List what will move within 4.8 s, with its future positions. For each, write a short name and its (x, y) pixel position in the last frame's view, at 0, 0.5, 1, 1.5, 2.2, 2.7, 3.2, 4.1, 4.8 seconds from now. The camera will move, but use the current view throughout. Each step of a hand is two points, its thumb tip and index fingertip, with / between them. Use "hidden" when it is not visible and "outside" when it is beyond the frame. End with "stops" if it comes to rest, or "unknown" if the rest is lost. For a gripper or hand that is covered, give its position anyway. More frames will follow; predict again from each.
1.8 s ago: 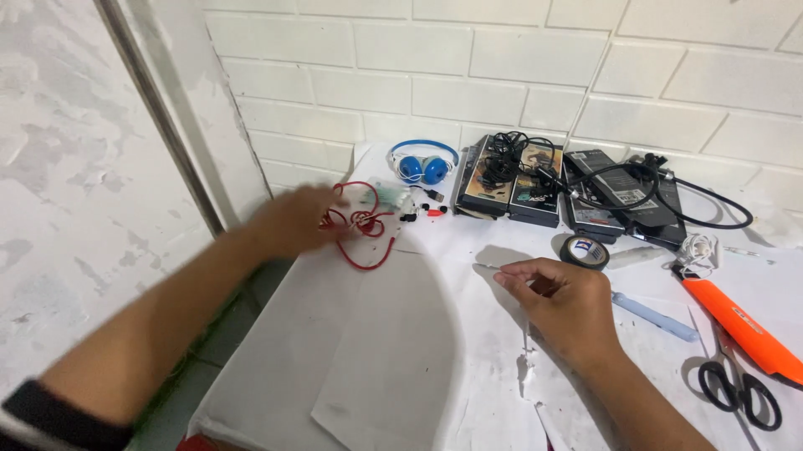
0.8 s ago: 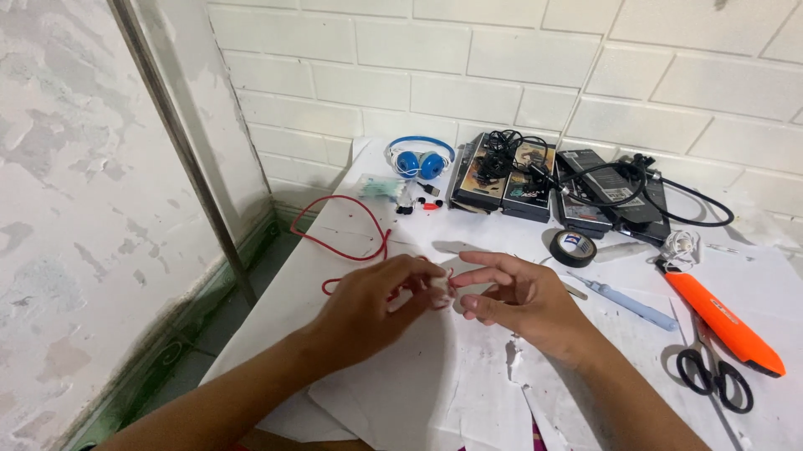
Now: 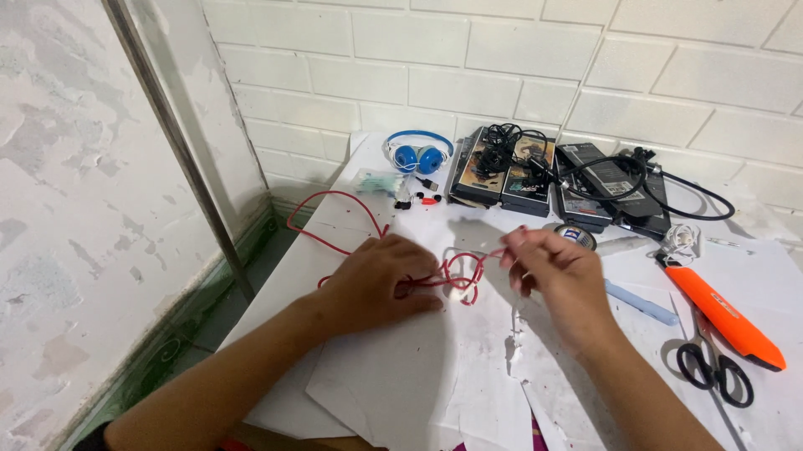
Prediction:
red earphones with white earbuds: (433, 276) (427, 265) (418, 232) (403, 283) (400, 223) (467, 262) (384, 244) (297, 236) (289, 228)
left hand: (440, 304)/(438, 274) (419, 274)/(419, 269) (395, 227)/(408, 217) (437, 284)/(450, 282) (280, 168)/(285, 160) (449, 262)/(457, 279) (318, 228)/(320, 228) (168, 239)/(179, 242) (107, 203)/(120, 194)
right hand: (516, 235)/(506, 244) (641, 210)/(624, 214) (504, 251)/(513, 231) (432, 343)/(418, 285) (544, 230)/(529, 241) (498, 271)/(485, 291) (505, 256)/(504, 290) (513, 251)/(518, 270) (497, 266)/(490, 269)

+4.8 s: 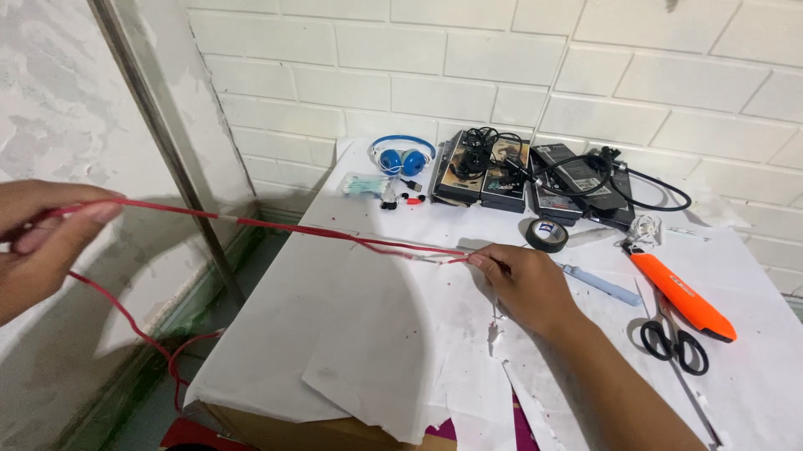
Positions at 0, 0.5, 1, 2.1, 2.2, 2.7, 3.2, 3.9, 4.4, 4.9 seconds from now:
red earphones with white earbuds: (282, 227) (284, 206) (317, 246) (432, 228) (432, 227) (432, 245) (430, 227) (461, 235) (473, 236) (474, 239)
light blue craft knife: (597, 283) (597, 283) (597, 283) hidden hidden hidden (620, 221) (470, 282) (482, 269) (473, 260)
left hand: (108, 208)/(119, 200) (113, 179)/(125, 167) (171, 222)/(183, 246) (392, 214)/(384, 216) (388, 207)/(386, 208) (403, 223)/(402, 229) (409, 220)/(406, 236) (449, 245)/(453, 244) (453, 248)/(457, 250) (454, 245)/(457, 251)
right hand: (476, 259)/(471, 263) (490, 248)/(488, 265) (508, 242)/(510, 249) (556, 232)/(567, 253) (541, 246)/(557, 259) (587, 273)/(577, 260) (642, 213)/(626, 211) (460, 257)/(452, 265) (473, 250)/(461, 260) (470, 250)/(464, 244)

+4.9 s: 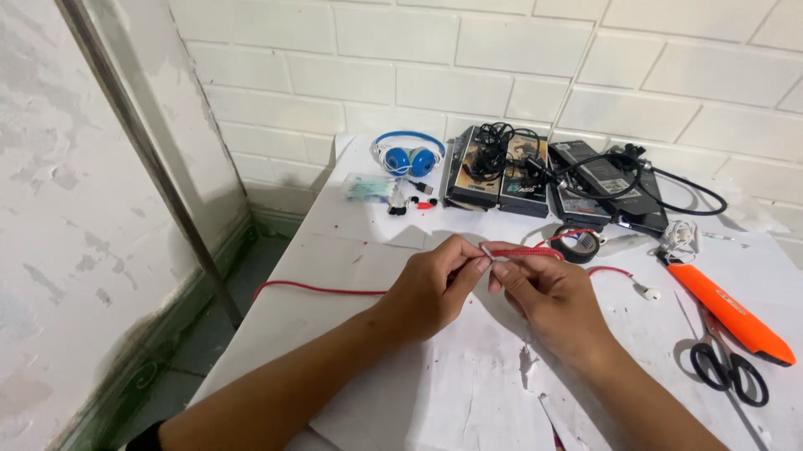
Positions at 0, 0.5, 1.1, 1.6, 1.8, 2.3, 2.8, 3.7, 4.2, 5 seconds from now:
red earphones with white earbuds: (502, 253) (500, 254) (502, 258) (507, 254) (504, 258) (501, 256) (507, 251) (489, 255) stops
light blue craft knife: (508, 282) (523, 278) (548, 274) (576, 274) (554, 273) (540, 297) (578, 268) (615, 256) (582, 269) (574, 275)
left hand: (480, 261)/(482, 267) (480, 265)/(482, 274) (483, 266)/(483, 274) (477, 270)/(476, 279) (485, 267)/(487, 231) (489, 262)/(493, 273) (482, 263)/(485, 281) (487, 280)/(486, 258) (492, 279)/(493, 245) (487, 270)/(485, 273)
right hand: (497, 266)/(489, 258) (504, 252)/(494, 271) (534, 239)/(521, 247) (566, 226)/(554, 243) (542, 241)/(528, 253) (519, 248)/(508, 264) (563, 225)/(550, 226) (621, 207)/(607, 199) (574, 226)/(559, 229) (568, 228)/(553, 235)

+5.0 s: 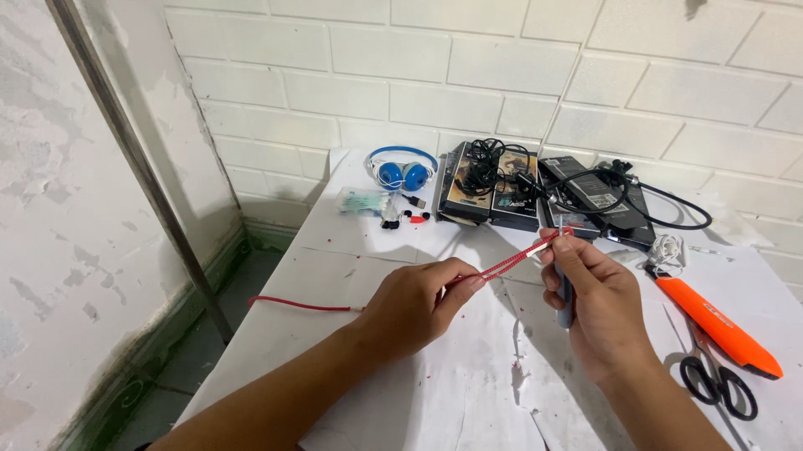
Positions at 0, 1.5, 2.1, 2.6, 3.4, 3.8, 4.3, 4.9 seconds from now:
red earphones with white earbuds: (483, 274) (483, 279) (480, 280) (483, 281) (469, 294) (451, 291) (445, 289) (441, 284)
light blue craft knife: (565, 288) (537, 295) (530, 301) (537, 299) (525, 302) stops
left hand: (478, 283)/(477, 286) (478, 287)/(486, 300) (486, 286)/(482, 294) (483, 288)/(474, 304) (486, 287)/(490, 275) (479, 283)/(479, 276) (478, 277)/(479, 279) (480, 277)/(473, 258)
right hand: (558, 241)/(543, 249) (529, 257)/(508, 250) (517, 265)/(500, 270) (521, 259)/(512, 279) (505, 274)/(494, 278) (505, 269)/(493, 281) (507, 269)/(496, 277) (504, 267)/(496, 273)

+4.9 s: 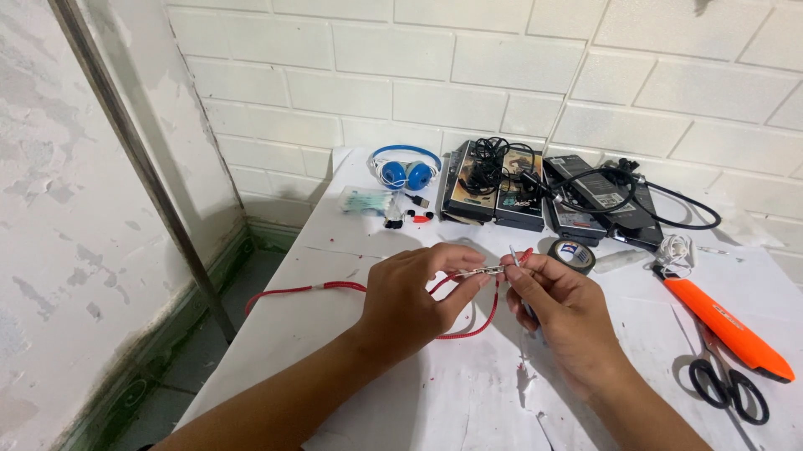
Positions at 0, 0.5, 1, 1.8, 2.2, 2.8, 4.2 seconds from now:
red earphones with white earbuds: (444, 284) (443, 285) (446, 288) (446, 290) (447, 289) (446, 292) (459, 300)
light blue craft knife: (527, 301) (529, 304) (538, 286) (546, 283) (543, 285) (542, 284) (528, 288)
left hand: (484, 277)/(478, 258) (482, 278)/(482, 255) (481, 286)/(480, 263) (480, 284)/(482, 275) (480, 282)/(481, 276) (481, 285)/(482, 278) (491, 324)/(487, 279)
right hand: (508, 267)/(501, 274) (512, 269)/(504, 278) (502, 276)/(502, 276) (504, 280)/(504, 270) (503, 280)/(506, 268) (503, 279)/(504, 266) (498, 281)/(486, 282)

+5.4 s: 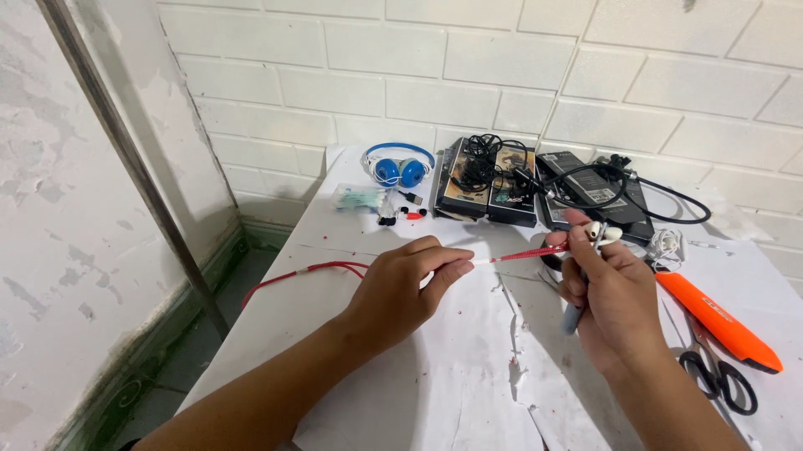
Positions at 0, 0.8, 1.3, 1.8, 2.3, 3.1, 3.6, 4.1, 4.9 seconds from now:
red earphones with white earbuds: (470, 263) (468, 264) (467, 268) (440, 258) (448, 258) (452, 267) (462, 263) (467, 260) (466, 268)
light blue craft knife: (581, 291) (584, 298) (582, 303) (582, 324) (503, 333) (507, 306) (517, 298) (526, 293) (517, 297)
left hand: (465, 266)/(470, 255) (462, 266)/(448, 268) (462, 267)/(448, 275) (451, 252)/(438, 266) (451, 249)/(443, 267) (467, 265)/(456, 283) (464, 263)/(454, 274) stops
right hand: (573, 231)/(564, 213) (575, 226)/(572, 253) (569, 225)/(571, 257) (543, 250)/(544, 264) (483, 310)/(451, 291) (494, 271)/(472, 285) (506, 262)/(492, 268) (516, 254)/(497, 270) (508, 259)/(501, 266)

